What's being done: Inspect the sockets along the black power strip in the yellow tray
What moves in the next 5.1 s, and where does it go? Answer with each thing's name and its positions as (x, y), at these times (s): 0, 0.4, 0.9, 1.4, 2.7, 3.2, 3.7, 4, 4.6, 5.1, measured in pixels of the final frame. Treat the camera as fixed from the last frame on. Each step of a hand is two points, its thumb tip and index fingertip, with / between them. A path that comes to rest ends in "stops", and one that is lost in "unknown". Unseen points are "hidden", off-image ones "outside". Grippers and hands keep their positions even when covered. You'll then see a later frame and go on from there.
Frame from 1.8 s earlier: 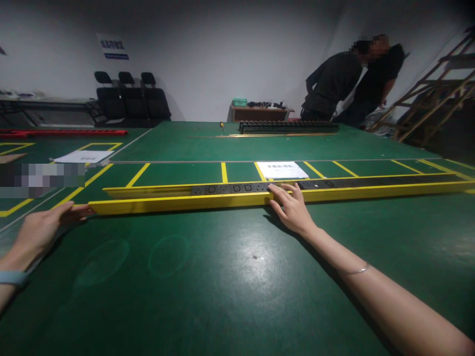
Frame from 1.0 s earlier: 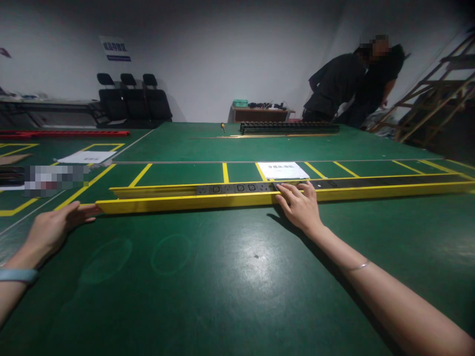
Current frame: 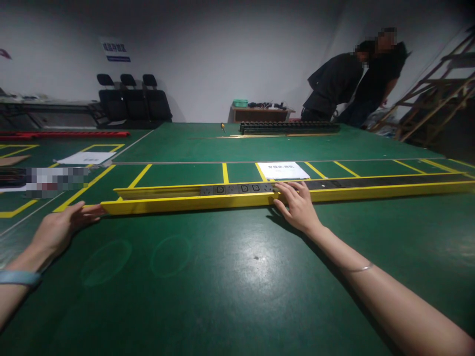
long yellow tray with black power strip: (292, 192) (303, 192) (304, 191) (306, 192) (305, 192) (304, 191) (305, 192) (308, 192) (314, 190) (323, 191)
left hand: (88, 205)/(100, 207) (102, 204)/(115, 207) (101, 204)/(115, 209) (102, 205)/(115, 210) (102, 203)/(115, 207) (102, 204)/(114, 207) (102, 205)/(113, 209) (109, 207)/(118, 209) (120, 210)/(131, 210) (124, 210)/(137, 210)
right hand: (276, 201)/(275, 185) (276, 201)/(274, 183) (278, 200)/(274, 186) (281, 200)/(277, 189) (275, 201)/(276, 189) (284, 196)/(285, 190) (275, 200)/(276, 187) (272, 201)/(272, 185) (271, 202)/(266, 188) (279, 197)/(278, 187)

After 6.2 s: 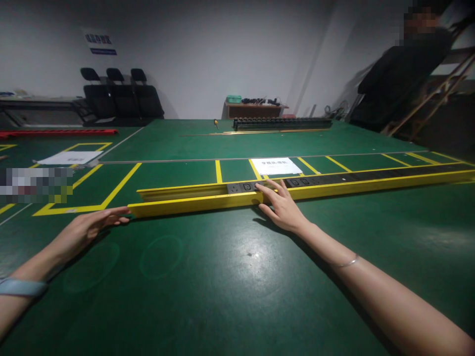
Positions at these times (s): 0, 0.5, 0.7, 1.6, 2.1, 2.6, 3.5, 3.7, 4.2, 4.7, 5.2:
right hand: (259, 206)/(256, 185) (259, 203)/(254, 189) (260, 201)/(254, 188) (260, 202)/(255, 189) (257, 203)/(253, 189) (259, 201)/(257, 190) (252, 211)/(248, 190) (257, 205)/(254, 188) (264, 200)/(264, 188) (224, 211)/(221, 192) (225, 208)/(223, 196)

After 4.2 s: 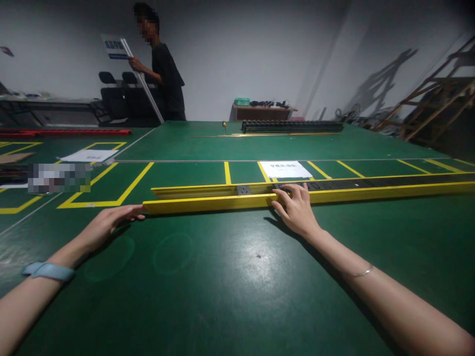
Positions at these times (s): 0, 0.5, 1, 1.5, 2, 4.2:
long yellow tray with black power strip: (327, 190) (328, 191) (327, 189) (327, 185) (323, 186) (239, 206)
left hand: (133, 207)/(142, 207) (132, 207)/(144, 206) (131, 207)/(145, 207) (149, 208)/(152, 205) (149, 205)/(150, 211) (206, 223)/(216, 212)
right hand: (273, 202)/(274, 190) (234, 212)/(231, 193) (235, 209)/(233, 197) (236, 204)/(236, 199) (237, 206)/(240, 199) (246, 192)/(246, 196)

